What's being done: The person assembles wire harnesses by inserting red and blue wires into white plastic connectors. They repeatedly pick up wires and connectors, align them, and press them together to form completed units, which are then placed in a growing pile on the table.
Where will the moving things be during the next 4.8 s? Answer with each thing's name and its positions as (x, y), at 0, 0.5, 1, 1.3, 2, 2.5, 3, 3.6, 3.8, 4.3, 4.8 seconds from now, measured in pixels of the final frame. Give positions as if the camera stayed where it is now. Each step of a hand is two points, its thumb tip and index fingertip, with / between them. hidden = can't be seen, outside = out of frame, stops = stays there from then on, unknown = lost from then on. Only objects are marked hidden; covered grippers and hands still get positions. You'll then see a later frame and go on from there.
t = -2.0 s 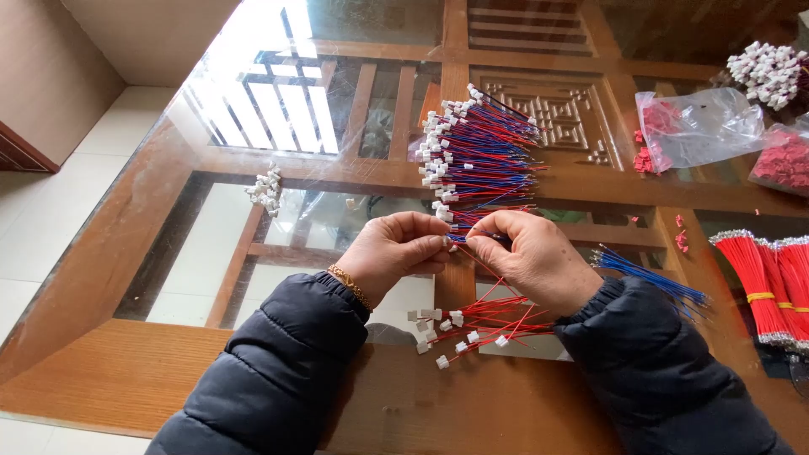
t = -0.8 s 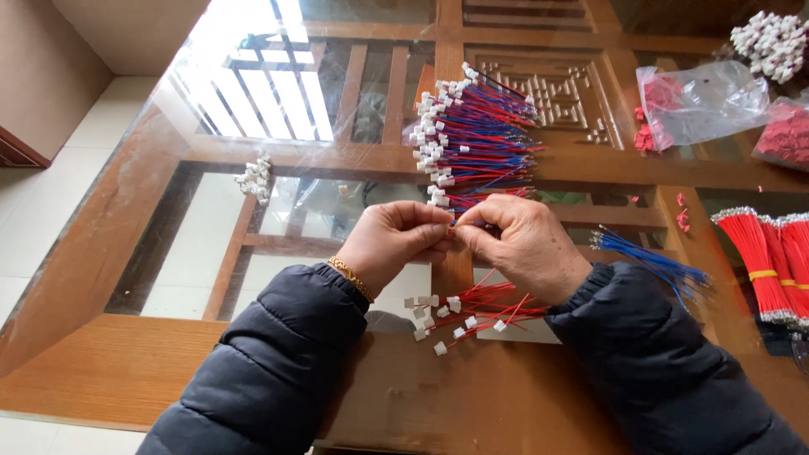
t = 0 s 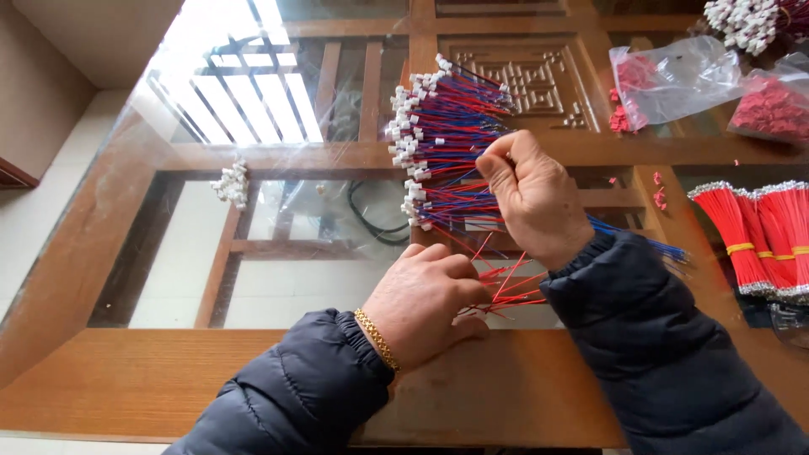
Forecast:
few loose blue wires: (489, 164) (483, 172) (455, 206) (454, 209) (456, 211) (456, 211) (454, 214) (484, 158) (469, 184) (466, 206) (455, 212)
white connector with red wire: hidden (455, 240) (413, 210) (419, 210) (421, 210) (421, 211) (425, 212) (416, 214) stops
white connector with red wire: hidden hidden hidden hidden hidden hidden hidden hidden hidden (434, 292) (415, 272)
left hand: (487, 331)/(477, 305) (444, 251)/(453, 240) (424, 212)/(429, 202) (421, 213)/(429, 205) (422, 215)/(430, 205) (425, 216)/(433, 207) (430, 215)/(435, 206) (440, 286)/(435, 269) (436, 283)/(438, 279) (440, 310)/(439, 293) (435, 283)/(440, 278)
right hand: (485, 157)/(487, 163) (469, 169)/(464, 167) (450, 206)/(446, 207) (455, 208)/(448, 209) (453, 210)/(449, 218) (450, 212)/(454, 218) (443, 216)/(443, 221) (480, 164)/(466, 153) (463, 187)/(463, 187) (466, 205)/(462, 208) (449, 209)/(442, 210)

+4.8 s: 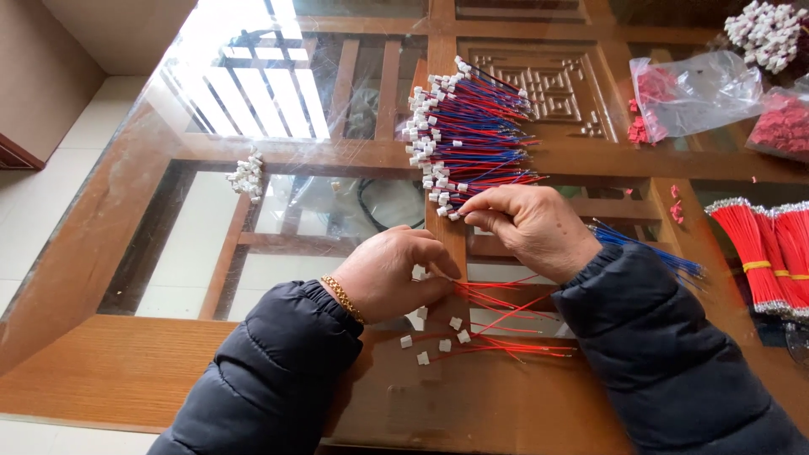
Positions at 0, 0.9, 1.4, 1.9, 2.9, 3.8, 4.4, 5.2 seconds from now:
white connector with red wire: (430, 274) (431, 221) (443, 227) (443, 227) (442, 225) stops
left hand: (450, 286)/(454, 282) (430, 220)/(433, 213) (436, 224)/(444, 216) stops

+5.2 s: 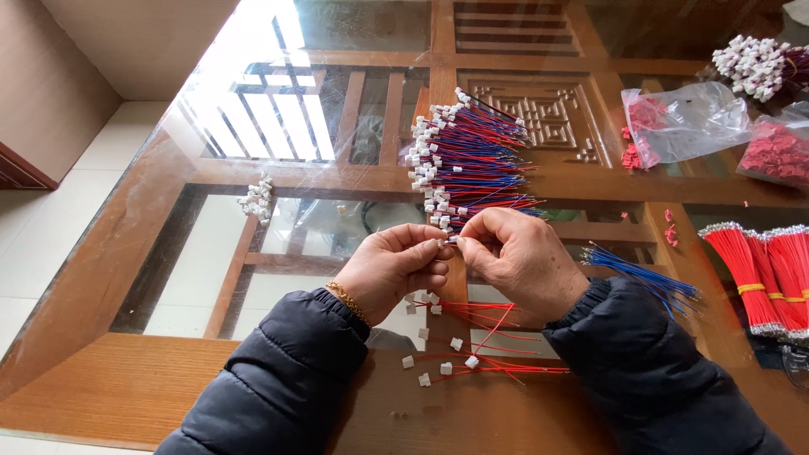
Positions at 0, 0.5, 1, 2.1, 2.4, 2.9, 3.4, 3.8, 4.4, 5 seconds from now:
bundle of blue wires: (640, 272) (640, 272) (640, 272) (642, 273) (636, 276) (643, 281) (645, 288) (665, 272) (602, 331) (579, 342)
left hand: (435, 243)/(444, 237) (436, 245)/(445, 239) (439, 244)/(448, 237) (421, 240)/(431, 222) (402, 277)/(413, 259) (414, 319)/(426, 309) (410, 344)/(426, 336) (459, 363)/(475, 343) (540, 374)/(543, 346) (529, 412)/(509, 356)
right hand: (465, 244)/(462, 245) (461, 247)/(460, 251) (462, 244)/(457, 249) (618, 272)/(627, 260) (606, 274)/(626, 278) (607, 268)/(625, 274) (628, 288)/(635, 289) (660, 243)/(662, 246) (602, 304)/(589, 300) (592, 306)/(585, 307)

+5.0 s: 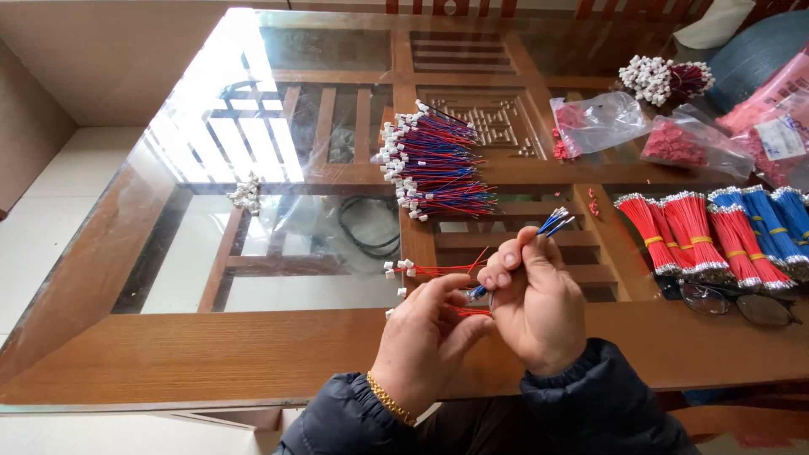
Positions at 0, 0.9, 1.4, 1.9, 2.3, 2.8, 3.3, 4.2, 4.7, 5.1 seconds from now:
bundle of blue wires: (518, 253) (499, 268) (496, 193) (471, 272) (485, 233) (452, 188) (459, 183) stops
white connector with red wire: hidden hidden hidden (424, 269) (419, 262) (432, 196) (431, 201) stops
left hand: (489, 321)/(472, 283) (451, 273)/(441, 237) (419, 216)/(420, 206) (421, 272)/(432, 267) (441, 266)/(440, 244) (429, 200)/(432, 193) (428, 201)/(432, 198) (426, 203)/(431, 201) (427, 201)/(432, 201) (419, 199)/(429, 195)
right hand: (529, 238)/(523, 236) (486, 270)/(466, 268) (485, 180)/(473, 192) (453, 286)/(461, 281) (470, 248)/(478, 247) (440, 193)/(443, 208) (439, 198)/(441, 205) (442, 188)/(442, 191) stops

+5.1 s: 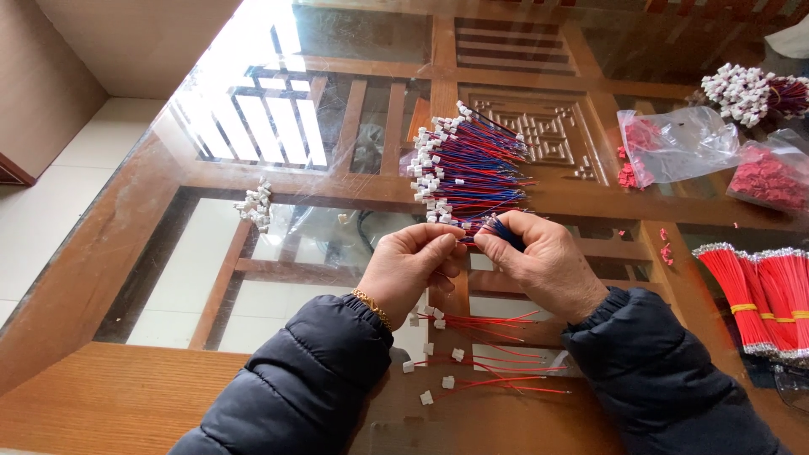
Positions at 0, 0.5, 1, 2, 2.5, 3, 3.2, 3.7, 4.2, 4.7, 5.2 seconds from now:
bundle of blue wires: (508, 235) (506, 243) (505, 244) (539, 208) (516, 215) (490, 251) (485, 249) (488, 249) (491, 243) (504, 246) (499, 248)
white connector with red wire: hidden hidden hidden hidden (441, 314) (454, 263) (459, 254) stops
left hand: (451, 237)/(463, 232) (452, 235)/(465, 236) (451, 234)/(465, 237) (446, 239)/(453, 232) (449, 323)/(450, 308) (452, 267)/(456, 262) (455, 261)/(456, 249) (460, 260)/(459, 251) (457, 250)/(461, 246) (447, 245)/(453, 242) (450, 244)/(457, 243)
right hand: (480, 231)/(482, 236) (479, 238)/(479, 243) (481, 243)/(481, 247) (525, 193)/(511, 203) (511, 216)/(507, 222) (475, 250)/(473, 258) (469, 254)/(468, 262) (473, 251)/(468, 259) (475, 247)/(470, 258) (478, 252)/(473, 251) (478, 258)/(474, 254)

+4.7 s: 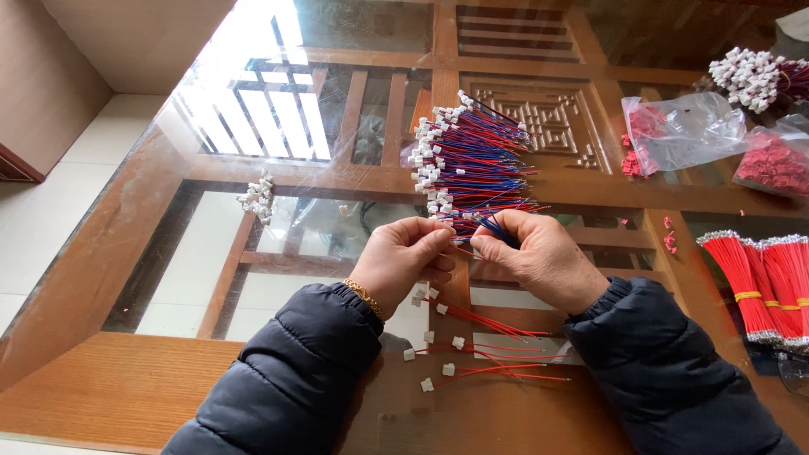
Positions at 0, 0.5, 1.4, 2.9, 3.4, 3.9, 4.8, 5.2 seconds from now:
bundle of blue wires: (503, 234) (498, 236) (493, 239) (494, 245) (493, 239) (491, 234) (483, 245) (531, 193)
white connector with red wire: (441, 308) (441, 308) (441, 308) (454, 251) (452, 249) (452, 245) stops
left hand: (446, 233)/(453, 231) (449, 232)/(457, 231) (448, 232)/(454, 233) (449, 261)/(452, 249) (448, 251)/(452, 245) (444, 247)/(452, 238) (451, 247)/(455, 236) (440, 244)/(447, 231)
right hand: (477, 240)/(472, 239) (477, 246)/(473, 242) (467, 254)/(465, 253) (466, 250)/(467, 260) (457, 247)/(457, 255) (475, 238)/(471, 250) (466, 248)/(468, 255) (513, 192)/(506, 194)

